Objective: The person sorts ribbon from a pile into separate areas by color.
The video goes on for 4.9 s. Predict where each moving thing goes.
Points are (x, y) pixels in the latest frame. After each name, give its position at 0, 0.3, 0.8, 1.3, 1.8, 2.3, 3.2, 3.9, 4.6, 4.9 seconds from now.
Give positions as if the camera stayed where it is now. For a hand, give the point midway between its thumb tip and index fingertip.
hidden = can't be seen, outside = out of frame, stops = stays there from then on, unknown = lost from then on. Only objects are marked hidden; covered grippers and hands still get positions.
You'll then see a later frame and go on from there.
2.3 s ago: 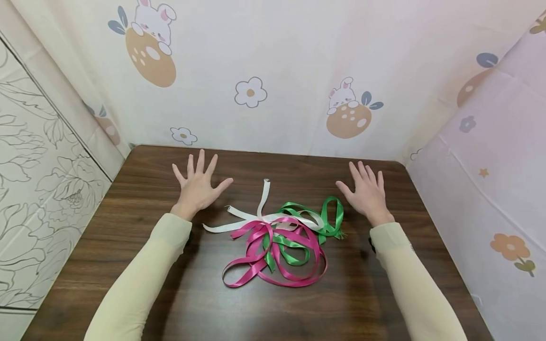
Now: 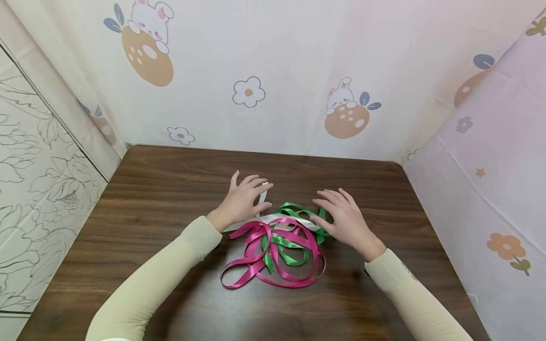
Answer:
white ribbon: (278, 217) (278, 217) (278, 217) (278, 217) (281, 218) (284, 218) (287, 197) (291, 176) (292, 168) (291, 168)
left hand: (279, 195) (280, 201) (279, 209) (278, 214) (278, 218) (275, 220) (277, 204) (274, 182) (268, 171) (260, 170)
right hand: (321, 212) (315, 216) (312, 217) (310, 219) (308, 222) (311, 222) (321, 201) (330, 178) (341, 165) (345, 164)

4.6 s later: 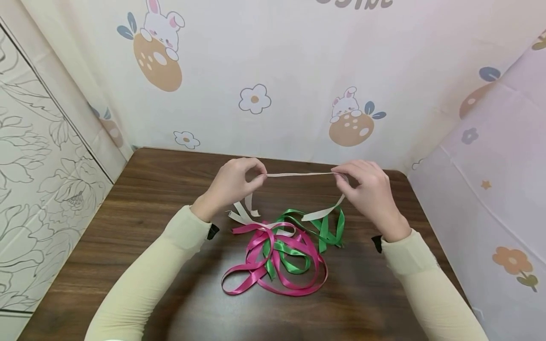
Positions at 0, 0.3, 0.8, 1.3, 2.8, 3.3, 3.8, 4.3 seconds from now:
white ribbon: (297, 174) (296, 174) (295, 174) (295, 173) (286, 170) stops
left hand: (272, 177) (265, 176) (249, 176) (236, 171) (213, 162) (214, 154) (216, 153) (220, 158)
right hand: (345, 173) (350, 172) (357, 172) (360, 172) (374, 176) (377, 173) (374, 172) (371, 173)

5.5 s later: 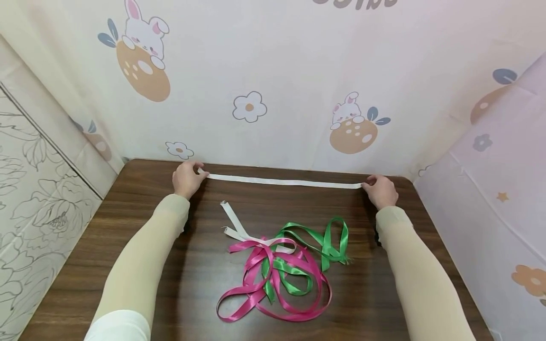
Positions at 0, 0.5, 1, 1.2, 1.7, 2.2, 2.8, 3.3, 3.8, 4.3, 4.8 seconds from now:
white ribbon: (289, 249) (289, 249) (289, 249) (289, 249) (289, 249) (289, 249) (289, 248) (288, 246) (279, 238) (271, 228) (275, 224)
left hand: (212, 170) (213, 169) (222, 177) (227, 180) (240, 196) (252, 218) (255, 233) (254, 231) (261, 224) (267, 219) (265, 213)
right hand: (375, 183) (386, 181) (375, 183) (369, 185) (350, 190) (331, 199) (310, 212) (296, 220) (279, 226) (274, 232) (278, 230)

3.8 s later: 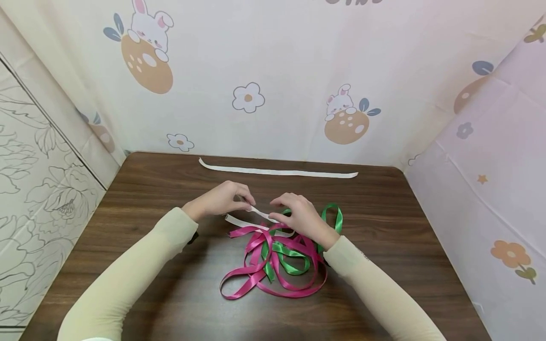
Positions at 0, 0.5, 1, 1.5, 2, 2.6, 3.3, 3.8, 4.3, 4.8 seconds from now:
white ribbon: (278, 223) (270, 213) (274, 209) (281, 212) (291, 207) (298, 195) (295, 187) (291, 183) (289, 181) (288, 180)
left hand: (261, 210) (266, 205) (264, 199) (264, 198) (260, 191) (252, 181) (241, 176) (235, 174) (230, 176) (223, 174)
right hand: (278, 212) (273, 217) (277, 215) (289, 218) (304, 214) (326, 203) (346, 196) (356, 191) (366, 186) (372, 184)

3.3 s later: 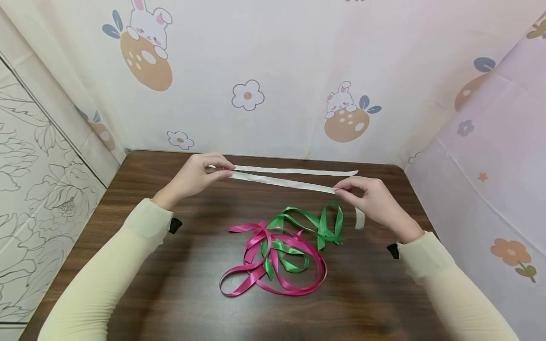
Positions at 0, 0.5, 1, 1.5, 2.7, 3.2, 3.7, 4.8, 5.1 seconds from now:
white ribbon: (294, 185) (290, 181) (289, 179) (288, 178) (287, 171) (287, 172) (285, 177) stops
left hand: (240, 174) (234, 172) (230, 174) (223, 172) (221, 164) (225, 165) (227, 169) stops
right hand: (345, 194) (356, 189) (366, 184) (372, 182) (375, 174) (370, 175) (363, 179) (357, 181) (358, 181)

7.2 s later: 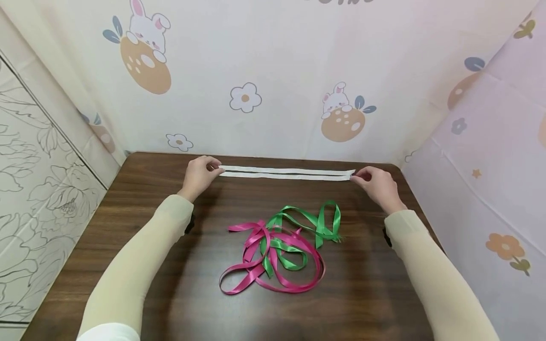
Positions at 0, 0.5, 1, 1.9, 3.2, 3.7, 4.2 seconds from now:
green satin ribbon: (286, 208) (286, 208) (286, 208) (286, 208) (290, 208) (296, 201) (300, 188)
left hand: (229, 168) (244, 170) (269, 181) (297, 200) (298, 211) (298, 203) (303, 189)
right hand: (364, 178) (353, 184) (338, 195) (324, 206) (315, 216) (322, 207) (334, 190)

